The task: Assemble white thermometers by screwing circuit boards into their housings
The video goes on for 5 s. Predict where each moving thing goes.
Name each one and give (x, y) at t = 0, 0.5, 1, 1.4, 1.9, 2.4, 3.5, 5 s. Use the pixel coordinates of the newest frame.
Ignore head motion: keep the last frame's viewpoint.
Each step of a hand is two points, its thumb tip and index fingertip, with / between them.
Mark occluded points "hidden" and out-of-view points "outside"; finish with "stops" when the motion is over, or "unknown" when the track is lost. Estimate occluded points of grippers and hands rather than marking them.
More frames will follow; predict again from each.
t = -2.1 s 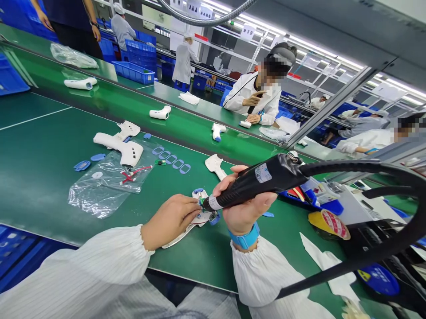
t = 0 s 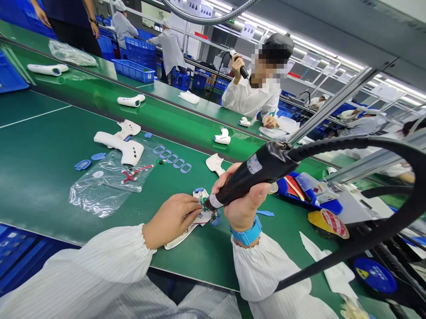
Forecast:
black electric screwdriver: (252, 174) (244, 173) (243, 173) (244, 174) (263, 175) (353, 200) (354, 268) (315, 250)
white thermometer housing half: (195, 222) (195, 221) (195, 222) (195, 221) (195, 221) (202, 216) (205, 218) (199, 208)
green circuit board with wires and blue sensor cap: (203, 203) (203, 203) (203, 203) (203, 203) (203, 203) (203, 203) (203, 203) (211, 198)
small blue plastic trigger: hidden hidden hidden hidden hidden hidden (206, 209) (199, 203)
right hand: (265, 184)/(228, 173) (256, 184)/(225, 169) (255, 183)/(225, 170) (255, 183)/(225, 174) (282, 186)/(240, 169) (378, 214)/(295, 179) (320, 260)/(314, 256) (243, 198)/(247, 207)

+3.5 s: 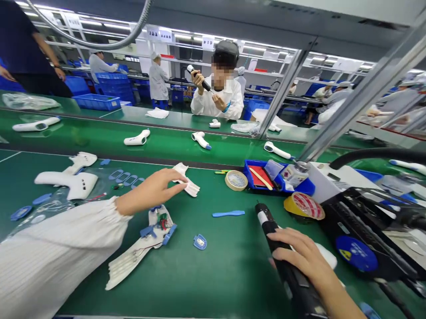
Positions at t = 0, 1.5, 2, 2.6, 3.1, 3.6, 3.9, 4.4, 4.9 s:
black electric screwdriver: (288, 264) (256, 255) stops
white thermometer housing half: (145, 243) (140, 232) (146, 230) (161, 211) (159, 212) (160, 213) (161, 213) (155, 225) (149, 228)
green circuit board with wires and blue sensor cap: (162, 221) (169, 214) (175, 233) (176, 230) (176, 230) (177, 231) (178, 230) (184, 227) (179, 234)
small blue plastic trigger: (148, 231) (141, 226) (152, 223) hidden hidden hidden hidden (158, 219) (155, 222)
left hand: (187, 185)/(189, 183) (135, 254)/(149, 218) (144, 250)/(156, 217) (136, 246)/(164, 219) (132, 245)/(165, 217) (134, 244)/(165, 218) (146, 242)/(168, 215) (153, 244)/(162, 213) (150, 248)/(159, 216)
right hand: (281, 257)/(273, 254) (186, 208)/(195, 217) (166, 207)/(170, 209) (171, 202)/(172, 204) (172, 202)/(173, 204) (173, 201)/(173, 203) (172, 202)/(173, 203) (177, 200)/(174, 200) (168, 210)/(171, 204)

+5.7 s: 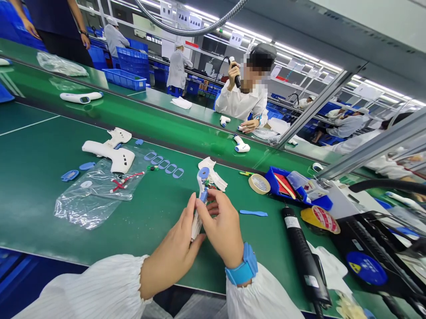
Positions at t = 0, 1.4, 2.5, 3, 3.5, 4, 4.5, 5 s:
white thermometer housing half: (199, 208) (175, 227) (178, 225) (177, 226) (174, 228) (176, 214) stops
green circuit board with wires and blue sensor cap: (210, 186) (182, 215) (184, 212) (184, 214) (182, 214) (179, 208) stops
small blue plastic trigger: (204, 196) (190, 227) (190, 227) (188, 227) (189, 227) (200, 223) (211, 219) (215, 242)
white housing half with button holes: (112, 154) (112, 154) (112, 154) (112, 154) (112, 154) (109, 154) (109, 147) (207, 210)
left hand: (203, 233)/(195, 194) (183, 224)/(184, 201) (181, 222)/(183, 202) (180, 222)/(184, 202) (179, 222)/(183, 204) (126, 173)/(134, 158) (101, 150)/(106, 146) (209, 214)/(208, 195)
right hand: (200, 201)/(204, 192) (193, 230)/(184, 225) (191, 230)/(183, 226) (192, 229)/(183, 225) (190, 229)/(179, 226) (201, 228)/(195, 219) (211, 225)/(209, 216) (213, 251)/(215, 241)

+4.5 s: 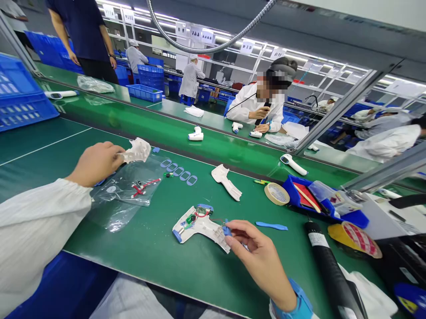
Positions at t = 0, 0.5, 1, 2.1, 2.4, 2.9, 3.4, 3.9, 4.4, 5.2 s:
white thermometer housing half: (200, 226) (200, 226) (200, 226) (200, 226) (200, 226) (200, 226) (200, 226) (203, 227) (201, 226) (214, 230)
green circuit board with wires and blue sensor cap: (198, 214) (198, 214) (198, 214) (198, 214) (198, 214) (198, 214) (198, 214) (200, 216) (195, 215) (208, 215)
small blue plastic trigger: (226, 229) (233, 256) (226, 259) (233, 228) (234, 229) (231, 229) (230, 228) (162, 200) (157, 203) (159, 206)
white housing half with button holes: (130, 154) (223, 220) (229, 221) (229, 221) (229, 221) (227, 222) (229, 223) (157, 195) (152, 198) (154, 204)
left hand: (124, 158)/(128, 154) (225, 225)/(223, 204) (223, 212)/(224, 204) (225, 222)/(225, 208) (233, 226)/(226, 215) (229, 224)/(225, 219) (231, 230)/(227, 222) (161, 203)/(157, 208) (150, 206)/(150, 205) (201, 227)/(199, 200)
right hand: (227, 236)/(224, 226) (231, 265)/(234, 255) (230, 271)/(226, 262) (238, 237)/(233, 223) (237, 238)/(235, 222) (235, 241)/(232, 221) (241, 246)/(228, 228) (232, 245)/(227, 230) (219, 244)/(217, 223) (227, 249)/(233, 228)

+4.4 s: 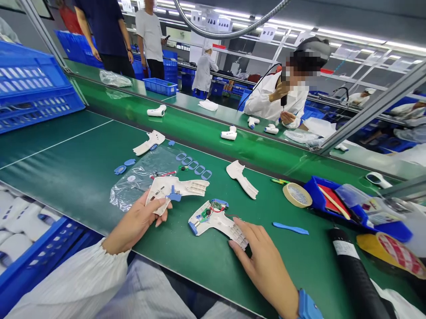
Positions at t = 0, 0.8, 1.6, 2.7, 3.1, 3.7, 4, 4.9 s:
white thermometer housing half: (216, 221) (235, 226) (225, 245) (219, 251) (220, 251) (216, 252) (204, 243) (214, 250)
green circuit board with wires and blue sensor cap: (212, 210) (225, 211) (231, 239) (223, 249) (221, 250) (221, 252) (218, 244) (222, 244)
left hand: (169, 197)/(167, 196) (218, 222)/(215, 195) (235, 232)/(240, 194) (236, 241)/(236, 198) (236, 242)/(236, 197) (228, 236)/(236, 199) (226, 225)/(234, 199) (228, 230)/(235, 197)
right hand: (235, 241)/(233, 220) (244, 247)/(250, 226) (229, 214)/(225, 212) (228, 218)/(222, 218) (227, 218)/(224, 219) (228, 216)/(225, 218) (227, 213)/(221, 211) (232, 213)/(225, 214)

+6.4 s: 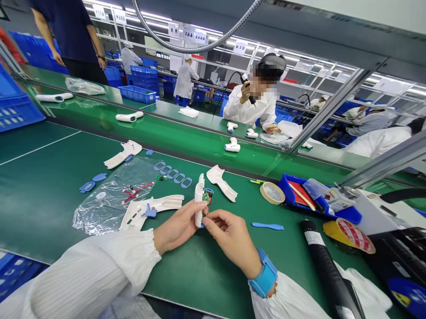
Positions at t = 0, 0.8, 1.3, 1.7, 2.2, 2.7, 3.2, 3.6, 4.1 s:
white thermometer housing half: (200, 198) (208, 204) (204, 207) (206, 206) (202, 207) (202, 205) (198, 201) (200, 199) (201, 187)
green circuit board with wires and blue sensor cap: (207, 197) (213, 207) (212, 207) (214, 205) (211, 210) (210, 208) (218, 212) (245, 251) (226, 244)
left hand: (206, 200)/(205, 208) (215, 220)/(217, 216) (210, 208)/(220, 214) (213, 215)/(218, 214) (208, 204)/(219, 216) (211, 208)/(210, 223) (203, 218)/(208, 209) (201, 201)/(205, 217) (203, 189)/(201, 198)
right hand: (204, 220)/(203, 224) (206, 229)/(212, 236) (203, 227)/(202, 231) (204, 226)/(204, 232) (205, 228)/(198, 226) (208, 227)/(204, 234) (225, 219)/(223, 226) (248, 219)/(245, 226) (227, 209)/(224, 202)

